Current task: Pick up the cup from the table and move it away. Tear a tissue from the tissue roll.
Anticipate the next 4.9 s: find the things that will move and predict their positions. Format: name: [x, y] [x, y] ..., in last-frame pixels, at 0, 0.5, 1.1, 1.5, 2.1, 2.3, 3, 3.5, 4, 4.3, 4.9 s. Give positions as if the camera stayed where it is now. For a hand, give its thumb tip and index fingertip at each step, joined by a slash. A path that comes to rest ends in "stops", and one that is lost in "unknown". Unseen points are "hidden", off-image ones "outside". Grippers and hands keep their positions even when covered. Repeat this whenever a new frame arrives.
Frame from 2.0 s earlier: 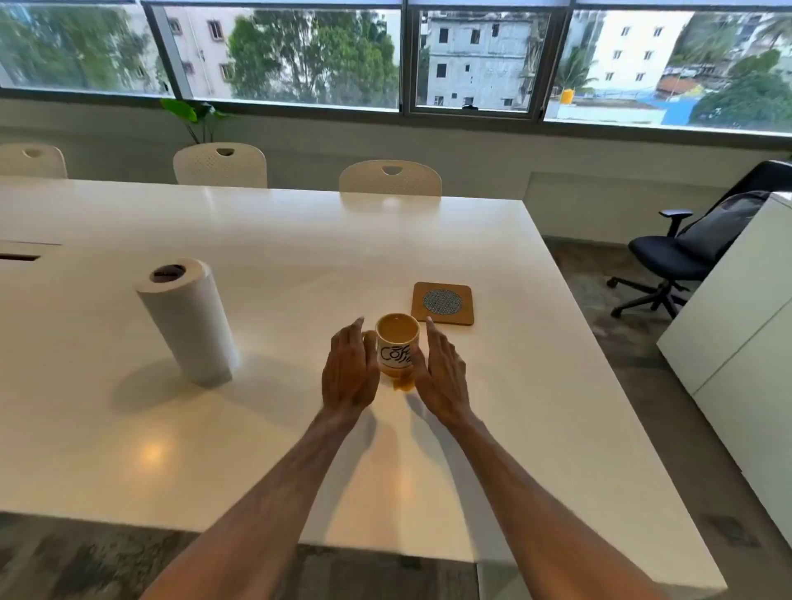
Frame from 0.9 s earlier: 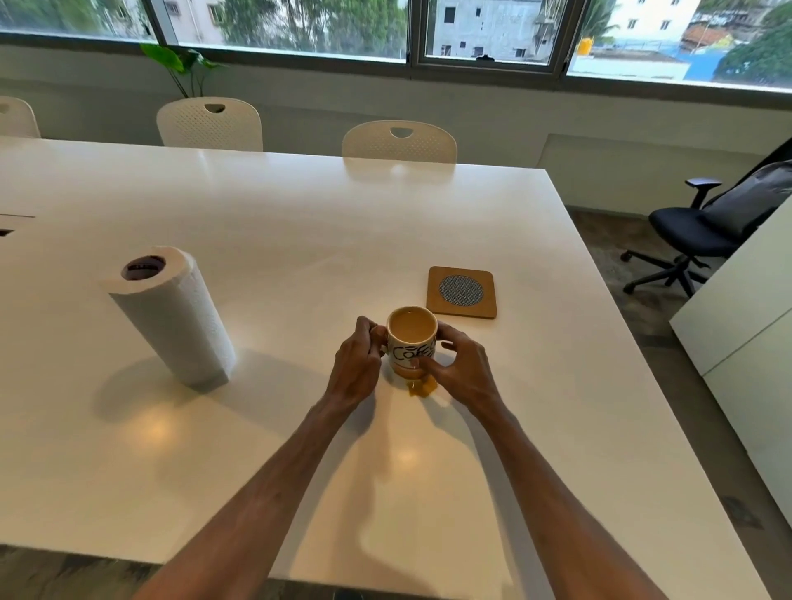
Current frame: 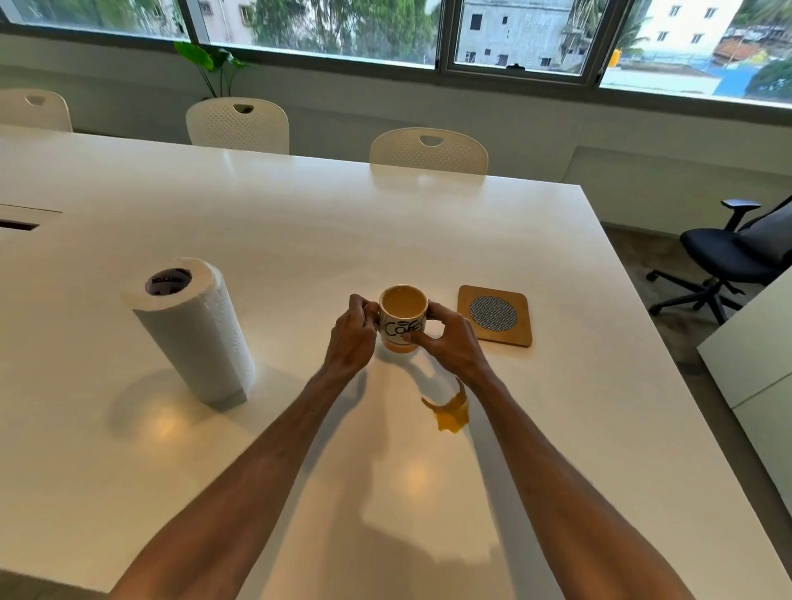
white paper towel sheet: hidden hidden hidden hidden hidden hidden [244, 333] [277, 353] [268, 351] stops
left hand: [368, 306]/[370, 315] [360, 298]/[362, 306] [363, 309]/[354, 301] [345, 385]/[336, 365] [187, 408]/[188, 390] [168, 351]/[124, 335] [123, 300]/[98, 274] [169, 294]/[128, 265] [182, 298]/[183, 254] [191, 295]/[193, 262] [197, 292]/[185, 264]
right hand: [408, 334]/[417, 300] [399, 324]/[408, 291] [422, 327]/[433, 294] [386, 405]/[383, 365] [261, 391]/[271, 345] [193, 349]/[243, 291] [292, 323]/[274, 316] [339, 328]/[325, 315] [314, 299]/[330, 258] [236, 284]/[247, 248] [229, 291]/[229, 300]

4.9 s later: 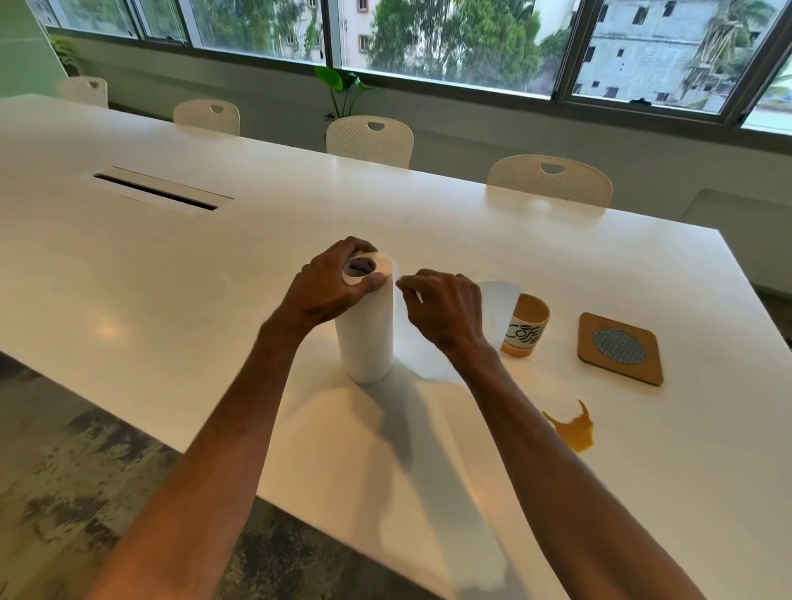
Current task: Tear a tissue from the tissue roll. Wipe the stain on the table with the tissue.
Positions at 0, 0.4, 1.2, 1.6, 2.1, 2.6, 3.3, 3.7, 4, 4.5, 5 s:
white paper towel sheet: [445, 332] [443, 336] [447, 373] [475, 402] [521, 421] [616, 408] [586, 426] [586, 444] [581, 439] [573, 432] [574, 429]
left hand: [386, 275]/[373, 251] [371, 311]/[336, 255] [378, 327]/[351, 280] [381, 327]/[348, 283] [502, 389]/[480, 309] [579, 351]/[580, 344] [513, 444]/[546, 440] [512, 430]/[542, 426] [531, 423]/[541, 387] [547, 443]/[562, 382] [549, 427]/[559, 377]
right hand: [407, 279]/[401, 287] [436, 310]/[445, 288] [478, 392]/[487, 369] [521, 422]/[510, 386] [549, 429]/[547, 400] [667, 413]/[668, 402] [652, 492]/[619, 447] [636, 487]/[615, 447] [599, 455]/[618, 421] [553, 452]/[607, 418] [552, 434]/[596, 405]

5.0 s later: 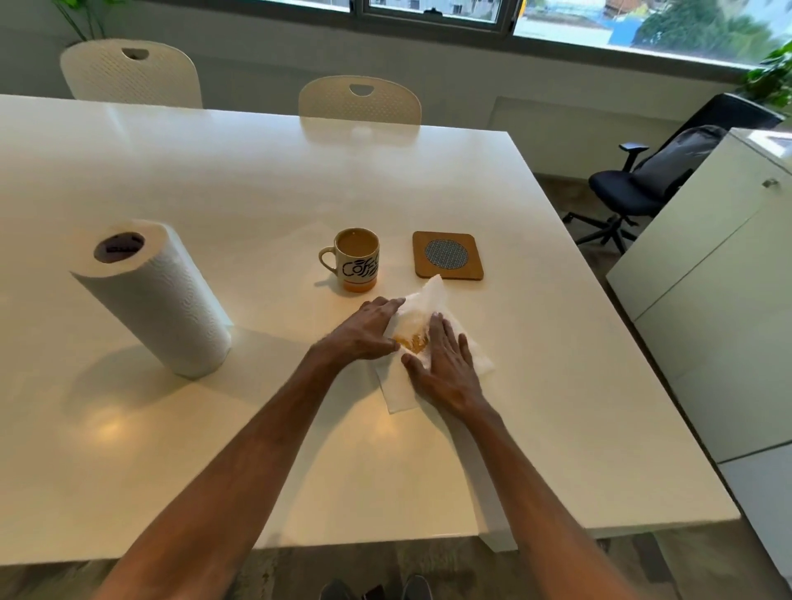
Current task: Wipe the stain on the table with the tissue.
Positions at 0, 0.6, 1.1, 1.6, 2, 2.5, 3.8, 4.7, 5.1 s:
white paper towel sheet: [421, 341] [407, 335] [403, 339] [429, 315] [422, 322] [460, 329] [402, 321] [467, 311] [383, 330]
left hand: [402, 347]/[402, 299] [392, 339]/[399, 314] [358, 310]/[366, 287] [361, 320]/[353, 295] [359, 319]/[354, 296] [361, 327]/[356, 303] [348, 345]/[336, 314] [345, 351]/[333, 319] [351, 347]/[336, 319]
right hand: [404, 353]/[434, 313] [409, 347]/[415, 309] [410, 353]/[399, 321] [436, 316]/[435, 313] [416, 333]/[417, 304] [457, 349]/[461, 317] [392, 344]/[399, 310] [458, 331]/[469, 303] [377, 355]/[381, 320]

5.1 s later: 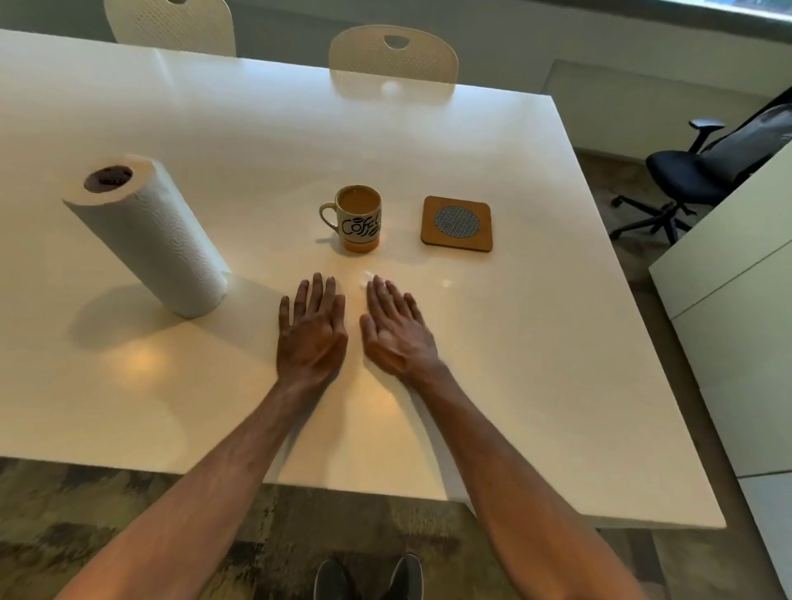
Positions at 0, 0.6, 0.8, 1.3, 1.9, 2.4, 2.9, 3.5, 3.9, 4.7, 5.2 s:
white paper towel sheet: [374, 292] [419, 339] [481, 329] [369, 335] [508, 317] [414, 269] [439, 278] [395, 296] [515, 287] [409, 317] [464, 299]
left hand: [338, 304]/[328, 276] [335, 314]/[328, 280] [335, 315]/[329, 281] [335, 311]/[329, 279] [342, 311]/[327, 280] [342, 304]/[329, 275] [340, 305]/[329, 275] [342, 304]/[329, 276] [341, 306]/[328, 277] [339, 313]/[330, 282] [341, 332]/[331, 299]
right hand: [364, 315]/[375, 282] [415, 371]/[422, 331] [471, 355]/[486, 321] [358, 369]/[367, 330] [491, 336]/[511, 310] [392, 289]/[415, 262] [422, 299]/[441, 272] [378, 323]/[399, 290] [497, 301]/[521, 282] [397, 344]/[414, 309] [442, 317]/[469, 294]

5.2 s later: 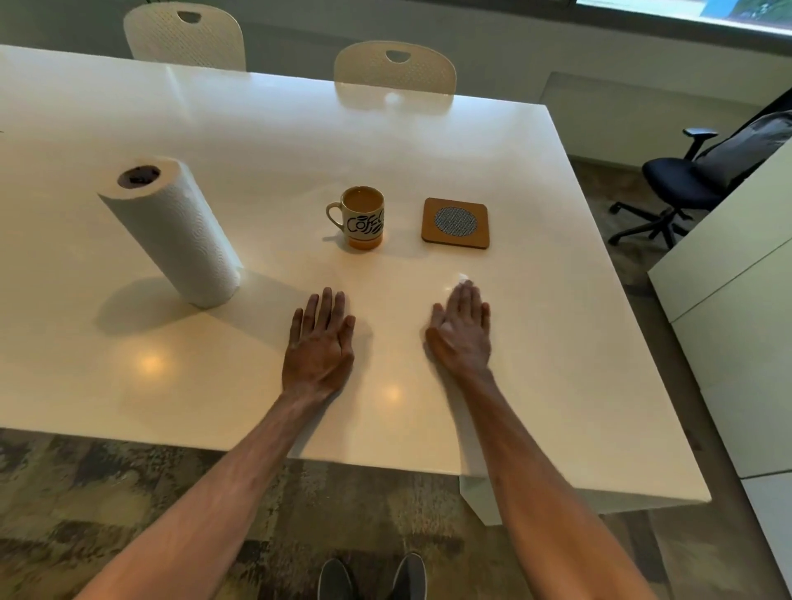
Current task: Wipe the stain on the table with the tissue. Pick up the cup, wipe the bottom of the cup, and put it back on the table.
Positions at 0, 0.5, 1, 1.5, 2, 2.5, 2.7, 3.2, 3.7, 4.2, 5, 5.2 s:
white paper towel sheet: [462, 289] [380, 337] [517, 331] [391, 346] [461, 348] [516, 295] [481, 274] [394, 309] [385, 302] [401, 253] [392, 249] [395, 251]
left hand: [347, 319]/[338, 289] [343, 324]/[338, 291] [343, 325]/[337, 292] [347, 320]/[340, 292] [346, 324]/[340, 294] [347, 321]/[339, 291] [346, 320]/[340, 290] [346, 319]/[339, 293] [333, 269]/[322, 247] [322, 213]/[322, 203] [331, 198]/[340, 219] [330, 200]/[340, 217]
right hand: [441, 306]/[467, 286] [375, 370]/[383, 331] [497, 352]/[524, 328] [376, 381]/[395, 341] [449, 380]/[467, 344] [495, 309]/[520, 292] [459, 291]/[481, 272] [405, 340]/[397, 300] [399, 285]/[392, 289] [402, 267]/[414, 229] [383, 255]/[396, 239] [389, 260]/[395, 240]

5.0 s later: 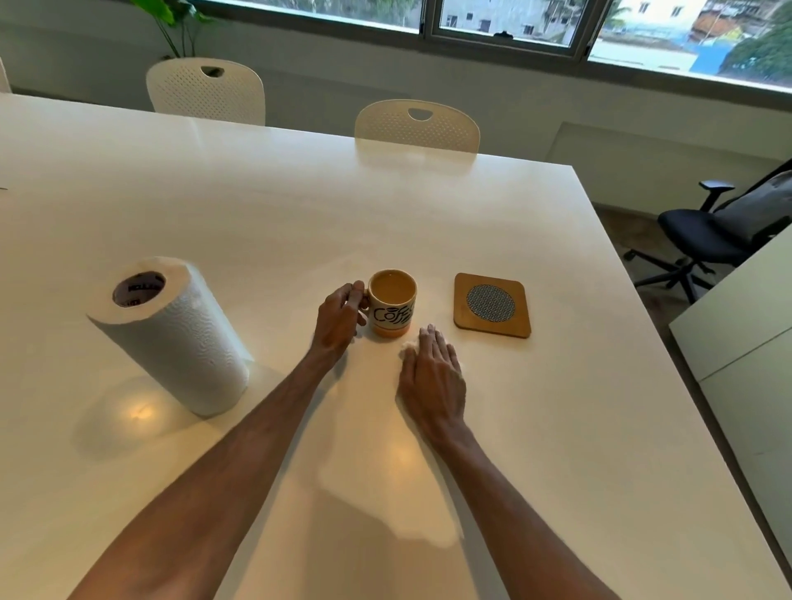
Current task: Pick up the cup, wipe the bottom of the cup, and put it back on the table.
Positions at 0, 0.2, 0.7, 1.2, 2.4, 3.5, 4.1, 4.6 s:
orange and white coffee mug: [391, 303] [391, 303] [391, 302] [389, 293] [379, 266] [367, 269] [380, 271] [378, 275]
white paper towel sheet: [423, 343] [426, 344] [429, 344] [433, 355] [397, 348] [420, 334] [375, 371] [396, 340]
left hand: [356, 284]/[365, 305] [356, 286]/[365, 305] [354, 290]/[361, 303] [352, 281]/[356, 295] [341, 254]/[342, 269] [329, 257]/[331, 271] [341, 259]/[343, 274] [339, 262]/[338, 278]
right hand: [414, 351]/[427, 329] [420, 355]/[426, 330] [420, 355]/[429, 330] [414, 366]/[436, 330] [385, 365]/[393, 330] [405, 348]/[419, 316] [348, 403]/[359, 361] [356, 360]/[394, 319]

